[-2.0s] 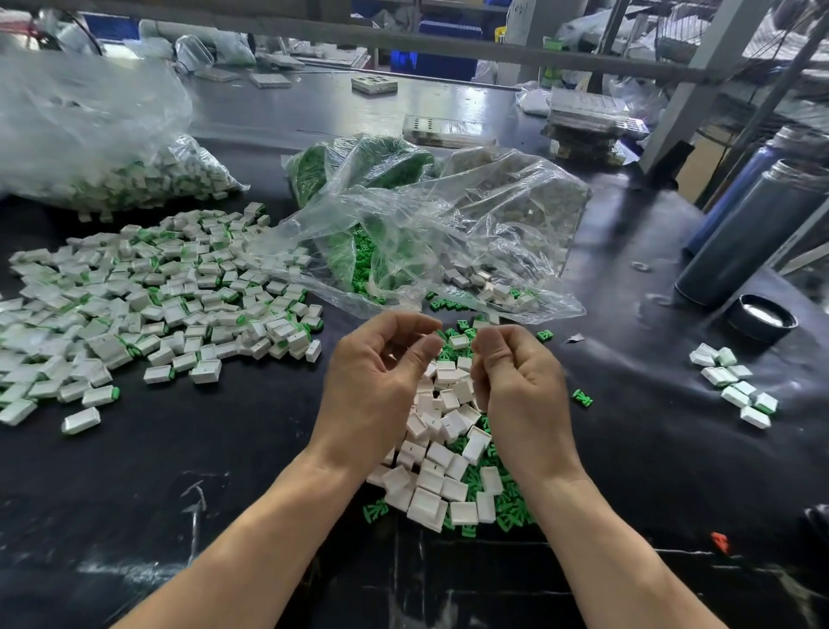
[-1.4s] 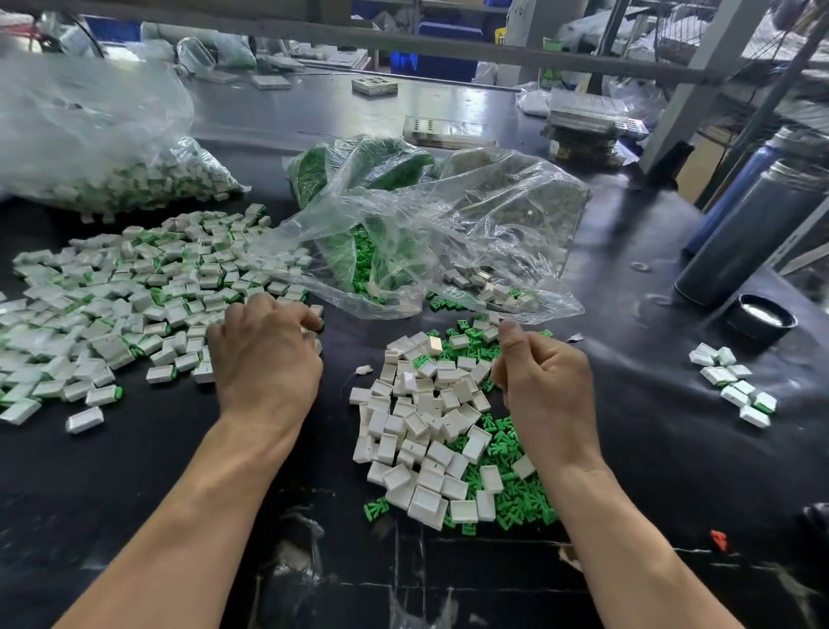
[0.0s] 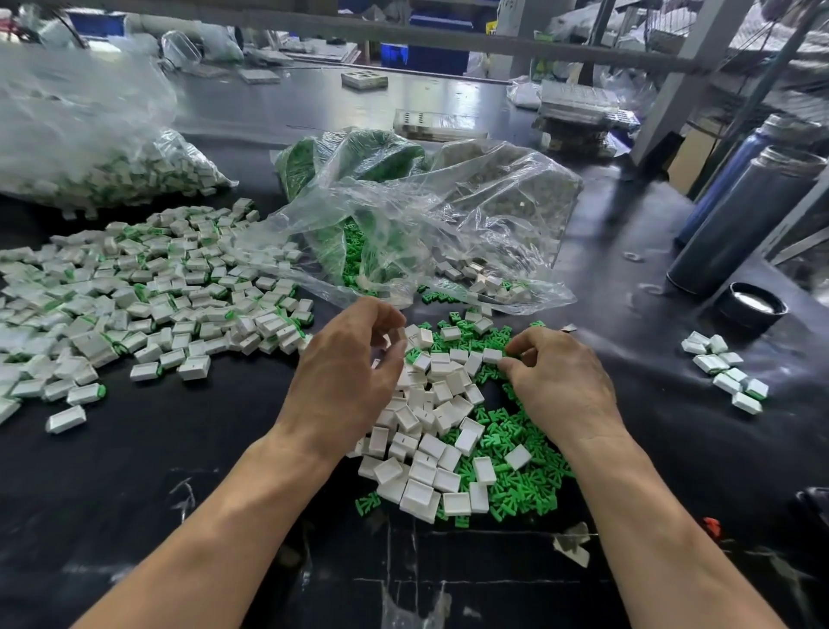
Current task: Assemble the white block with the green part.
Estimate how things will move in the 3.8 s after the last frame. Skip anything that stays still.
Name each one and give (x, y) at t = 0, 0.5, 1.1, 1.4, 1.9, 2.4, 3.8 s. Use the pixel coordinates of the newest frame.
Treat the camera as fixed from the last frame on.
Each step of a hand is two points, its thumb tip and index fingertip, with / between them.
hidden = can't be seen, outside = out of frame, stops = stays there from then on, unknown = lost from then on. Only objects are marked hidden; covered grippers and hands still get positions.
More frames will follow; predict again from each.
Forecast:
white block: (387, 340) (416, 329) (430, 335) (437, 338) (434, 338) (432, 339) (428, 347)
green plastic clip: hidden hidden (458, 330) (457, 329) (446, 329) (443, 338) (436, 348)
left hand: (408, 343)/(405, 325) (426, 336)/(429, 315) (439, 346)/(441, 328) (444, 346)/(441, 336) (441, 346)/(441, 330) (439, 342)/(439, 331) (417, 361)/(435, 351)
right hand: (499, 353)/(504, 353) (502, 337)/(506, 345) (466, 330)/(466, 329) (465, 330)/(466, 328) (455, 334)/(443, 319) (446, 342)/(443, 330) (442, 357)/(439, 353)

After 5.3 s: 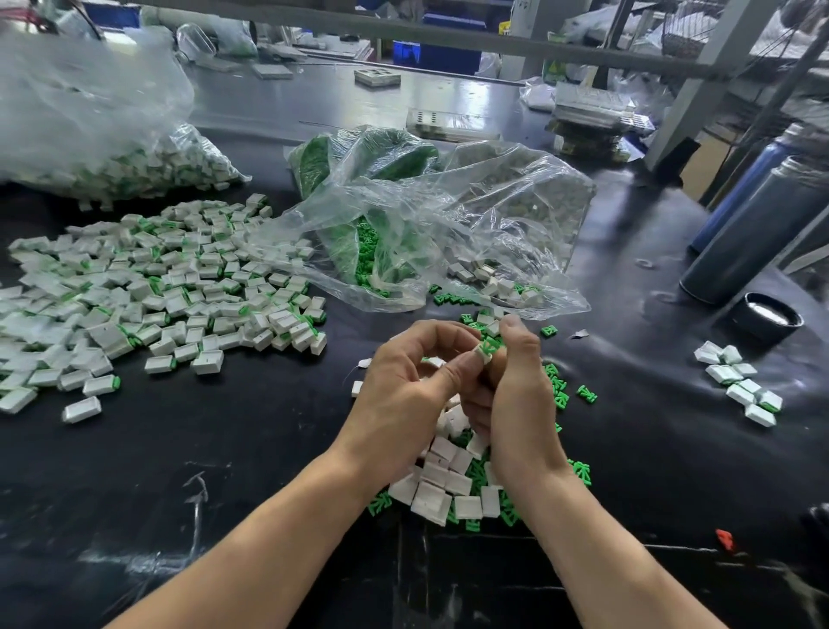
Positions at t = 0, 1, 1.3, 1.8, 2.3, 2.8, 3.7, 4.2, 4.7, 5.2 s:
white block: (481, 354) (485, 353) (483, 353) (474, 345) (465, 337) (446, 335) hidden hidden hidden hidden
green plastic clip: (490, 346) (491, 349) (489, 349) (483, 350) (473, 333) (455, 331) hidden hidden hidden hidden
left hand: (478, 356)/(479, 355) (489, 355)/(489, 352) (491, 358)/(489, 354) (488, 357)/(488, 355) (473, 343)/(468, 336) (456, 341)/(452, 333) (366, 328)/(374, 320) (397, 335)/(394, 314) (412, 343)/(399, 341) (415, 334)/(425, 328)
right hand: (506, 314)/(461, 377) (497, 323)/(446, 355) (491, 334)/(445, 367) (492, 334)/(437, 345) (503, 308)/(470, 354) (461, 331)/(457, 336) (522, 331)/(517, 341) (537, 350)/(538, 357) (505, 367)/(512, 366) (505, 330)/(512, 333)

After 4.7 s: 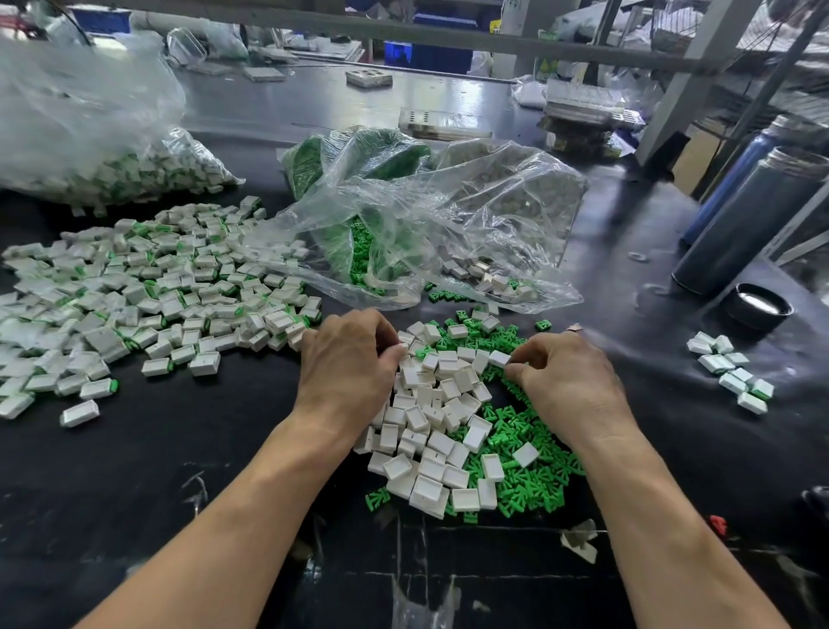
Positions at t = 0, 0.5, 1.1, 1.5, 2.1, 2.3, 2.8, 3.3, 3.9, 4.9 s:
white block: hidden (418, 334) (441, 338) (435, 334) (440, 338) (441, 342) (436, 333) (443, 338) (439, 345) (473, 349)
green plastic clip: hidden (499, 326) (455, 329) (453, 327) (455, 333) (456, 335) (450, 331) (453, 336) (447, 343) (482, 344)
left hand: (407, 340)/(395, 338) (410, 331)/(420, 324) (449, 353)/(452, 325) (448, 350)/(446, 323) (448, 353)/(448, 325) (449, 358)/(451, 328) (443, 334)/(439, 320) (446, 345)/(445, 334) (430, 358)/(443, 351) (474, 350)/(475, 345)
right hand: (501, 361)/(507, 361) (499, 324)/(506, 327) (458, 335)/(461, 325) (450, 339)/(453, 318) (461, 327)/(460, 344) (460, 329)/(458, 346) (455, 338)/(449, 333) (460, 339)/(461, 337) (450, 354)/(450, 355) (496, 301)/(447, 375)

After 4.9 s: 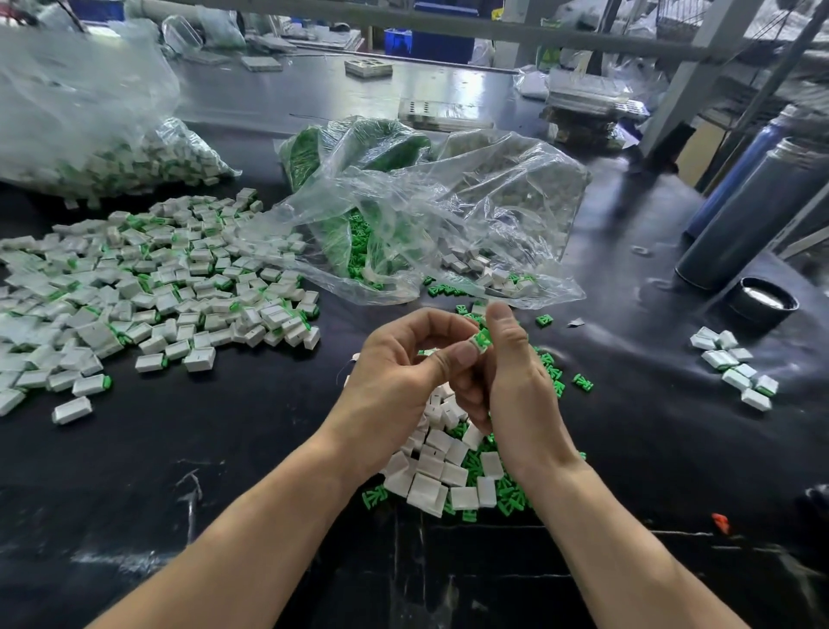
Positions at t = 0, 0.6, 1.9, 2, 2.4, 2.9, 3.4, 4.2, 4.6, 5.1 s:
white block: (473, 345) (467, 340) (461, 329) (449, 323) (436, 323) (421, 326) hidden hidden hidden hidden
green plastic clip: (482, 340) hidden (470, 324) (458, 317) (447, 318) (434, 322) hidden hidden hidden hidden
left hand: (474, 347)/(475, 341) (469, 346)/(474, 340) (464, 333)/(463, 327) (455, 329)/(452, 320) (452, 334)/(443, 312) (440, 334)/(432, 316) (295, 304)/(293, 284) (400, 341)/(410, 323) (400, 340)/(405, 335) (403, 321)/(401, 317)
right hand: (497, 296)/(445, 372) (481, 304)/(424, 352) (501, 294)/(437, 360) (493, 297)/(448, 347) (454, 321)/(448, 325) (465, 319)/(458, 334) (466, 322)/(462, 342) (522, 341)/(518, 334) (504, 337)/(502, 321) (502, 310)/(500, 320)

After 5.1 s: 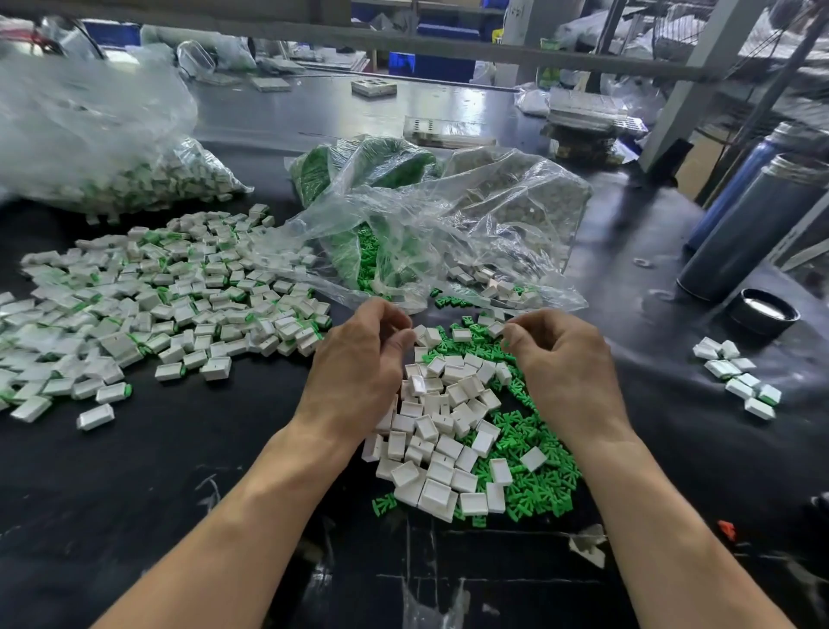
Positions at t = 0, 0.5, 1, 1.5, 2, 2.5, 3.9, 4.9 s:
white block: hidden (438, 320) (427, 330) (429, 328) (445, 325) (452, 332) (448, 351) (470, 346)
green plastic clip: hidden (487, 318) (482, 320) (467, 319) (479, 318) (463, 329) (458, 351) (481, 341)
left hand: (413, 332)/(411, 328) (449, 328)/(450, 304) (442, 340)/(438, 316) (440, 330)/(435, 313) (446, 331)/(448, 314) (455, 336)/(454, 325) (440, 363)/(454, 350) (470, 348)/(470, 344)
right hand: (508, 320)/(506, 331) (492, 316)/(490, 294) (489, 329)/(484, 312) (482, 327)/(471, 319) (485, 327)/(473, 301) (466, 341)/(462, 323) (462, 359)/(461, 359) (499, 305)/(445, 375)

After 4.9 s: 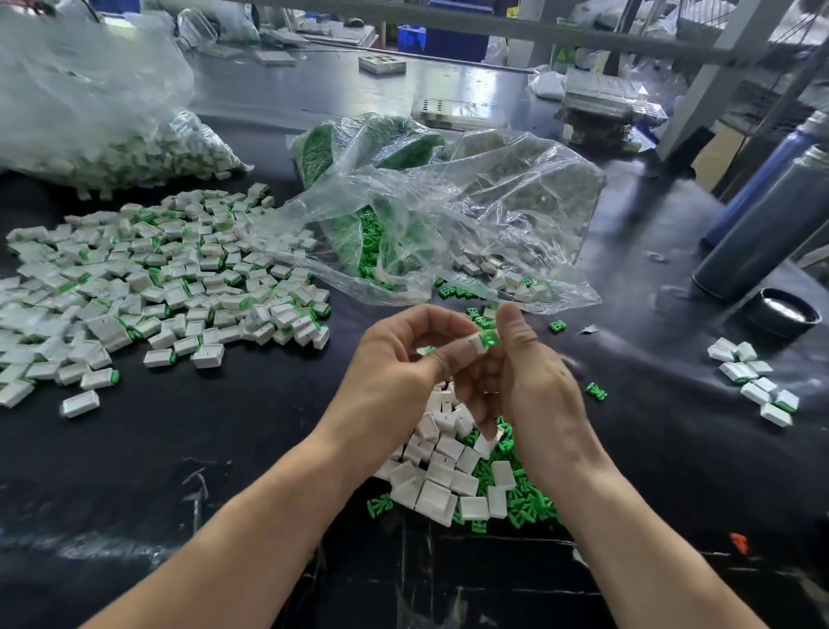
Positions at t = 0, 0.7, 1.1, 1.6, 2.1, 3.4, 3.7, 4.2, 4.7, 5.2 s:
white block: (477, 342) (489, 352) (489, 354) hidden hidden hidden hidden hidden hidden hidden
green plastic clip: (488, 338) (497, 347) (495, 349) (491, 349) (493, 348) (455, 330) (394, 328) hidden hidden hidden
left hand: (476, 344)/(476, 341) (487, 356)/(491, 355) (492, 362)/(491, 355) (495, 358)/(490, 354) (493, 355)/(489, 352) (456, 346)/(451, 330) (400, 329)/(393, 311) (380, 324)/(381, 310) (395, 349)/(391, 345) (403, 348)/(395, 347)
right hand: (510, 300)/(449, 373) (504, 312)/(469, 390) (500, 321)/(456, 377) (507, 324)/(450, 372) (504, 326)/(441, 369) (487, 320)/(480, 339) (524, 295)/(502, 374) (532, 326)/(527, 334) (513, 355)/(523, 353) (530, 356)/(528, 366)

